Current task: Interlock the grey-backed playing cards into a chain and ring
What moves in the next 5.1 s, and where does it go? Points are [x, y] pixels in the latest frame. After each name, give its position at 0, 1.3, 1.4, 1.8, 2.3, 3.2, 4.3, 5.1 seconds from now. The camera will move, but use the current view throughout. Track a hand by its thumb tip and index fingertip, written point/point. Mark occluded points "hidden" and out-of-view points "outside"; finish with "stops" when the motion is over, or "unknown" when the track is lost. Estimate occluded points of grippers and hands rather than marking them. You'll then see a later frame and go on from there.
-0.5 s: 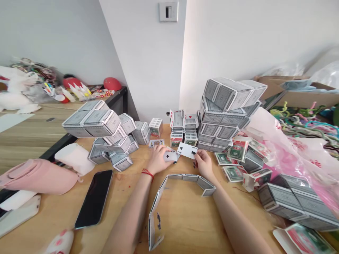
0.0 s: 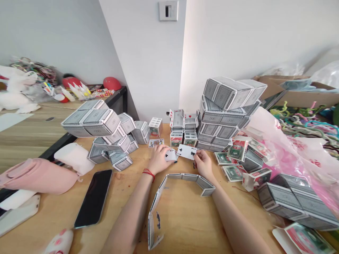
three of clubs playing card: [171, 155] [183, 149] [183, 149] [185, 157] stops
small pile of playing cards: [169, 157] [161, 153] stops
left hand: [174, 162]/[173, 150] [182, 157]/[179, 143] [180, 156]/[179, 142] [181, 156]/[180, 146] [181, 156]/[182, 156] [181, 156]/[180, 158] [180, 155]/[180, 159] [180, 155]/[179, 162]
right hand: [194, 154]/[195, 155] [188, 161]/[188, 162] [187, 161]/[188, 163] [190, 158]/[191, 160] [193, 156]/[191, 157] [191, 157]/[188, 156] [190, 158]/[189, 158] [190, 158]/[190, 159]

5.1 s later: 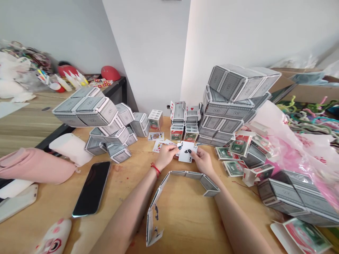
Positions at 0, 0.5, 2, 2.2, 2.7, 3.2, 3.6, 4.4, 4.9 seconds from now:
left hand: [180, 149]/[179, 156] [180, 151]/[182, 153] [184, 153]/[185, 152] [182, 150]/[183, 150] [181, 147]/[178, 153] [181, 147]/[178, 156] [185, 150]/[181, 158] [183, 149]/[182, 153] [183, 149]/[183, 153]

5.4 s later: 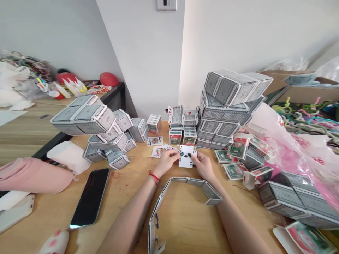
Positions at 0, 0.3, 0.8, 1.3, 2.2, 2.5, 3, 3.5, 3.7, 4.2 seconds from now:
left hand: [182, 155]/[182, 159] [182, 156]/[180, 160] [181, 155]/[181, 159] [181, 156]/[181, 158] [183, 158]/[183, 161] [179, 154]/[179, 157] [180, 154]/[179, 157] [181, 156]/[179, 160] [181, 157]/[180, 160] [190, 160]/[189, 155]
right hand: [191, 155]/[189, 157] [191, 155]/[190, 158] [192, 155]/[190, 158] [192, 156]/[189, 157] [193, 157]/[192, 157] [196, 152]/[190, 155] [192, 158]/[189, 155] [189, 159]/[191, 160] stops

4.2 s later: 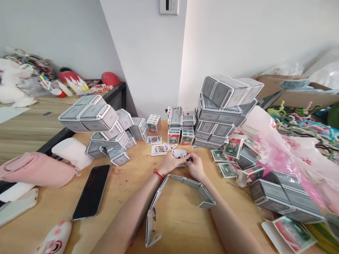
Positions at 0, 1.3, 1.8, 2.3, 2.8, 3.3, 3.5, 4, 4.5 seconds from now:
left hand: [188, 158]/[187, 154] [183, 153]/[184, 153] [182, 151]/[184, 152] [179, 151]/[179, 146] [181, 153]/[181, 151] [181, 153]/[181, 151] [181, 153]/[181, 152] [180, 154]/[182, 155] [178, 152]/[182, 153]
right hand: [186, 160]/[187, 160] [180, 159]/[184, 168] [184, 155]/[182, 159] [185, 154]/[185, 146] [189, 153]/[188, 152] [190, 154]/[188, 152] [190, 154]/[188, 153] [189, 155]/[189, 155] [189, 152]/[188, 153]

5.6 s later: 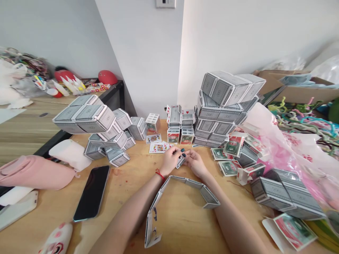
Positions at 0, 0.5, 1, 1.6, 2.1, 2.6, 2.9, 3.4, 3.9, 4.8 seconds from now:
three of clubs playing card: [181, 160] [179, 161] [181, 162] [182, 162] [178, 164] [178, 164] [182, 154] [183, 155] [179, 159] [179, 158]
left hand: [182, 151]/[181, 154] [181, 152]/[180, 157] [182, 152]/[180, 156] [183, 153]/[181, 157] [183, 153]/[180, 159] [184, 153]/[180, 159] [181, 152]/[179, 150] [182, 153]/[181, 152] [179, 150]/[179, 150] [179, 148]/[179, 146]
right hand: [184, 155]/[185, 155] [180, 158]/[182, 157] [181, 158]/[184, 158] [181, 159]/[185, 159] [180, 161]/[186, 167] [180, 160]/[186, 167] [188, 151]/[186, 158] [187, 154]/[185, 150] [183, 157]/[185, 159] [184, 154]/[185, 161]

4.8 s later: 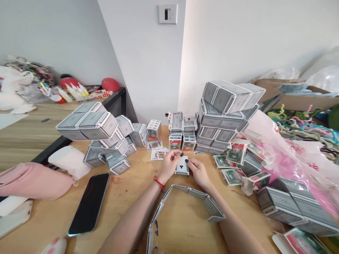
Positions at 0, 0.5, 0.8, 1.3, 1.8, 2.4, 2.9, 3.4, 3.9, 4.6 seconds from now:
left hand: [181, 155]/[181, 153] [180, 159]/[184, 154] [180, 158]/[183, 158] [178, 160]/[181, 160] [178, 160]/[182, 162] [177, 159]/[181, 161] [178, 161]/[181, 163] [180, 158]/[178, 164] [180, 155]/[181, 156] [180, 156]/[182, 159]
right hand: [187, 161]/[188, 169] [191, 160]/[188, 157] [190, 161]/[187, 157] [189, 163]/[187, 161] [190, 164]/[188, 164] [190, 159]/[184, 166] [186, 164]/[182, 165] [185, 161]/[182, 164] [186, 159]/[183, 167] [184, 160]/[179, 158]

